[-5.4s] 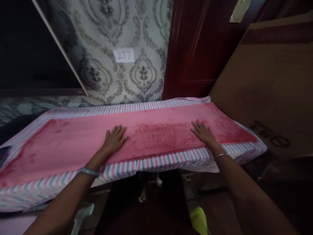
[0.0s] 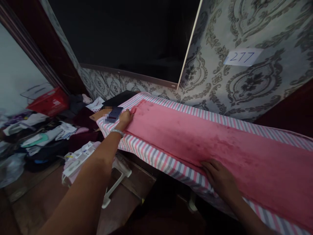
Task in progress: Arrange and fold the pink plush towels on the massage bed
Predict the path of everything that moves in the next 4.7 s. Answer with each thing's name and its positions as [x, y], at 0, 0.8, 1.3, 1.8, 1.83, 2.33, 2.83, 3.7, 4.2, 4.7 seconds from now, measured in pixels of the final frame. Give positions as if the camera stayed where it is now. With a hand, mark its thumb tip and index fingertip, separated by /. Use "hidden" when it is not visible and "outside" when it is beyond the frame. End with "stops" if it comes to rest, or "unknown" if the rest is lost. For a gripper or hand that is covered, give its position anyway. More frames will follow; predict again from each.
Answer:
pink plush towel: [220, 145] [212, 143] [189, 130] [177, 125] [177, 125] [177, 125] [177, 125] hidden hidden [276, 167]
left hand: [132, 115]/[129, 113] [137, 119]/[137, 119] [137, 121]/[138, 119] [137, 122]/[140, 116] [137, 122]/[140, 117] [137, 121]/[139, 116] [137, 118]/[136, 113] unknown
right hand: [204, 168]/[199, 165] [183, 135]/[179, 136] [151, 114]/[145, 112] [145, 107]/[141, 105] [145, 106]/[142, 104] [155, 114]/[154, 109] [182, 138]/[182, 128] [223, 163]/[220, 153] [239, 156]/[229, 149] [230, 151]/[225, 144]

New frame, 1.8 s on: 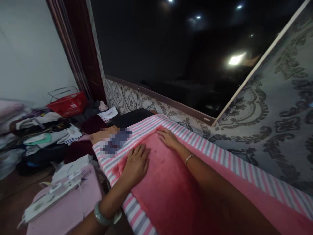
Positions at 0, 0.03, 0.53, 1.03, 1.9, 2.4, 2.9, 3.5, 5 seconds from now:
left hand: [148, 160]/[153, 151] [148, 160]/[153, 151] [147, 158]/[151, 149] [148, 153]/[149, 144] unknown
right hand: [161, 136]/[158, 131] [162, 135]/[159, 130] [175, 150]/[173, 141] [223, 224]/[221, 197] outside unknown

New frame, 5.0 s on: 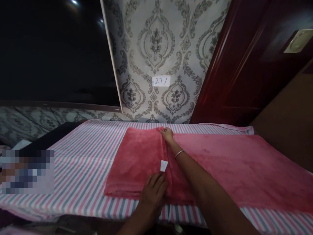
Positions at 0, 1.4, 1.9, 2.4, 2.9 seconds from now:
pink plush towel: [196, 164] [212, 177] [212, 177] [210, 172] [221, 192]
left hand: [161, 189]/[169, 182] [158, 181]/[162, 168] [158, 174]/[161, 164] [126, 149]/[122, 148] [127, 152]/[126, 155]

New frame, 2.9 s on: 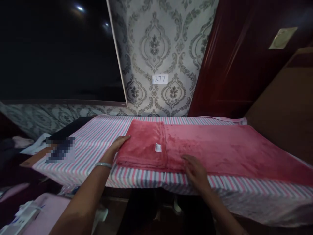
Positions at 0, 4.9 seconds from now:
pink plush towel: [191, 148] [178, 139]
left hand: [132, 136]/[131, 139] [179, 141]/[177, 139]
right hand: [185, 164]/[180, 158] [281, 158]/[280, 157]

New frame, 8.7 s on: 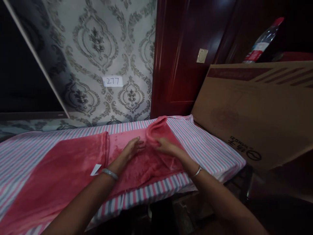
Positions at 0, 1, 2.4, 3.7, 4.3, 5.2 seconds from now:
left hand: [142, 138]/[144, 139] [129, 142]/[127, 135] [128, 145]/[127, 142] unknown

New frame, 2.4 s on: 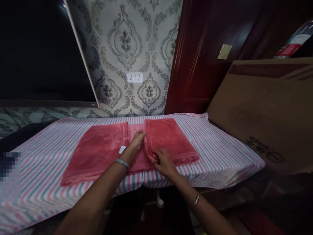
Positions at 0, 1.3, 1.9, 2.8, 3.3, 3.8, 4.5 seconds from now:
right hand: [156, 162]/[152, 152] [150, 168]/[142, 161] [171, 151]/[172, 141] [149, 160]/[148, 149] unknown

